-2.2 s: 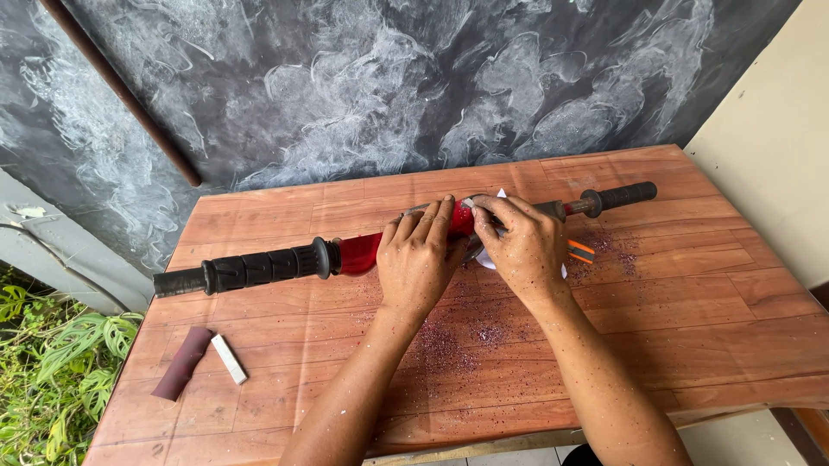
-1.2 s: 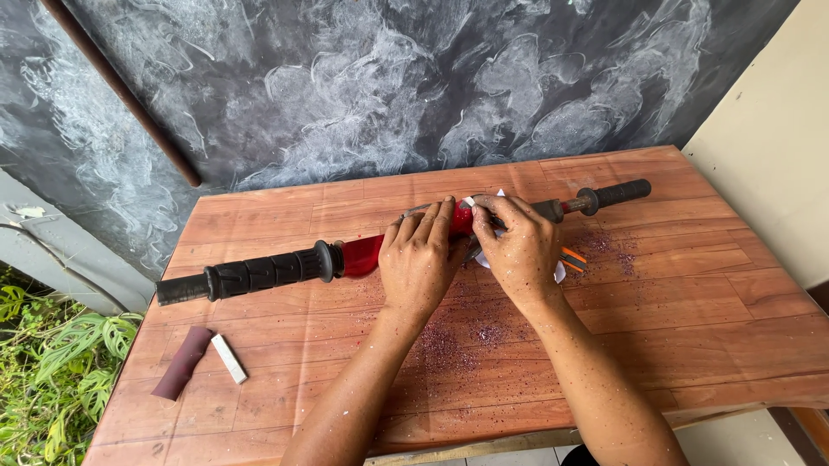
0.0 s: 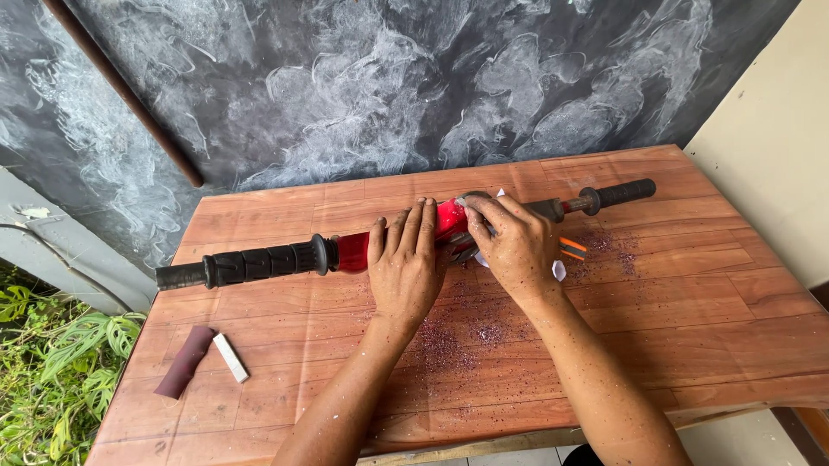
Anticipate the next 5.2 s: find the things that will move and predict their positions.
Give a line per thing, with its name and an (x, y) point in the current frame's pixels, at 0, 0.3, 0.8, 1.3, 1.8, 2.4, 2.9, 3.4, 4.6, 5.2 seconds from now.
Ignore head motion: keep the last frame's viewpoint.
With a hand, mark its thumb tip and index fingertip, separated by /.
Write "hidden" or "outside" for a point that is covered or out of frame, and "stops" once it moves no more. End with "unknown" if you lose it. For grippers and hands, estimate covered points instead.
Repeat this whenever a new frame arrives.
orange and black utility knife: (528, 228) (524, 231) (531, 222) (540, 223) (538, 227) (539, 228) (541, 224) (544, 221) stops
left hand: (451, 248)/(430, 202) (448, 248)/(428, 201) (455, 245)/(437, 199) (460, 240)/(447, 194) (462, 241)/(449, 196) (463, 240)/(450, 195) (462, 240)/(449, 195) (465, 238)/(449, 192) (459, 232)/(445, 186) (457, 231)/(446, 180)
right hand: (469, 206)/(466, 202) (472, 204)/(471, 199) (475, 207)/(473, 202) (485, 204)/(485, 199) (487, 202)/(485, 197) (485, 201)/(485, 196) (486, 200)/(484, 196) (485, 201)/(487, 195) (488, 197)/(484, 188) (491, 200)/(487, 197)

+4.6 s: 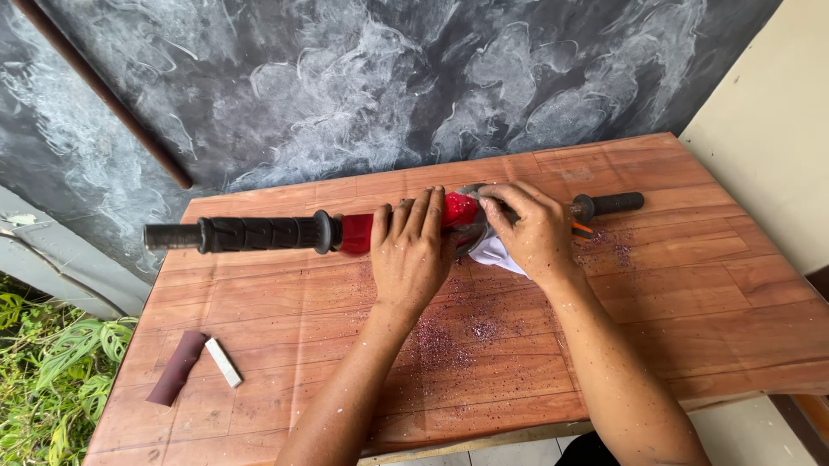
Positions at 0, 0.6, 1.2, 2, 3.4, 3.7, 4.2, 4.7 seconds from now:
left hand: (454, 234)/(439, 187) (453, 233)/(440, 182) (454, 220)/(449, 170) (462, 224)/(446, 171) (460, 220)/(448, 169) stops
right hand: (483, 198)/(479, 189) (486, 201)/(482, 198) (496, 211)/(488, 197) (485, 217)/(478, 216) (484, 211)/(474, 207) stops

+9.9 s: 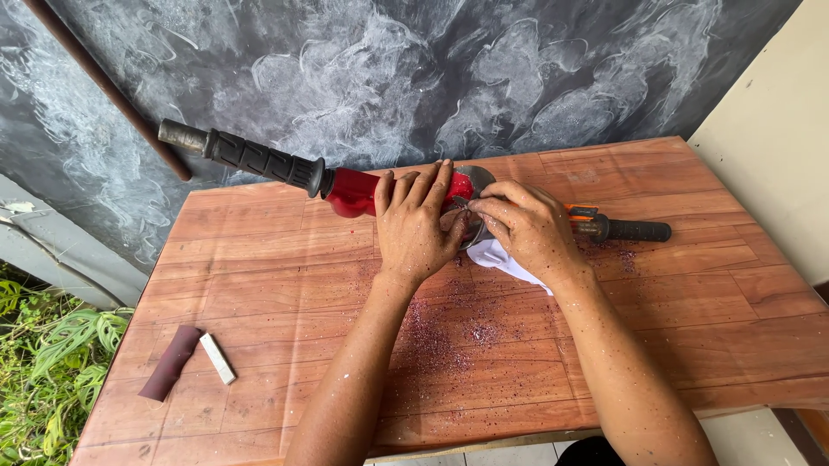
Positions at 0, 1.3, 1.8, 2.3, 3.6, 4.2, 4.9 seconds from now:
red and grey scooter handlebar with black grips: (457, 201) (457, 202) (456, 204) (453, 209) (419, 240) (420, 247) (421, 247)
orange and black utility knife: (534, 210) (521, 221) (531, 212) (519, 217) (487, 230) (487, 235) (487, 245)
left hand: (462, 217)/(448, 163) (458, 210)/(447, 164) (461, 215)/(447, 164) (453, 224)/(438, 163) (409, 244)/(396, 191) (414, 252)/(393, 204) (423, 244)/(396, 203)
right hand: (483, 209)/(476, 209) (476, 208)/(467, 204) (480, 212)/(472, 210) (477, 204)/(463, 193) (443, 222)/(437, 218) (441, 236)/(435, 233) (439, 237)/(430, 232)

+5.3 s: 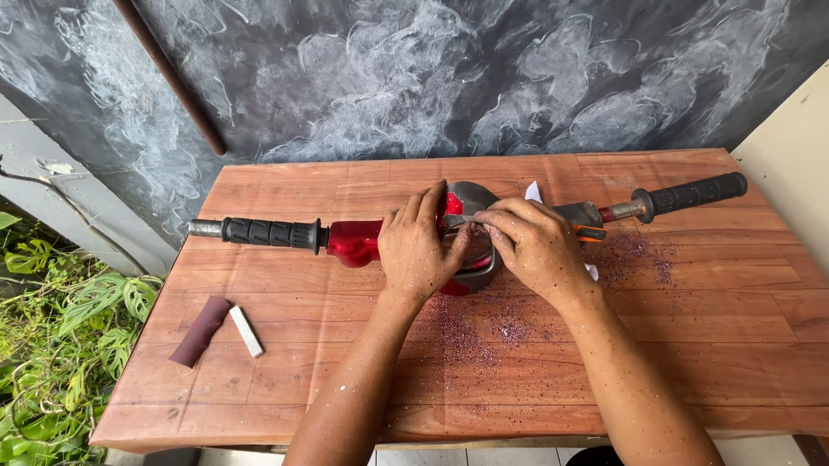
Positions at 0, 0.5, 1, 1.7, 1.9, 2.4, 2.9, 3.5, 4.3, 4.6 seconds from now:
orange and black utility knife: (534, 227) (525, 242) (532, 235) (535, 233) (530, 237) (536, 226) (526, 237) (528, 233) (527, 230) (534, 225)

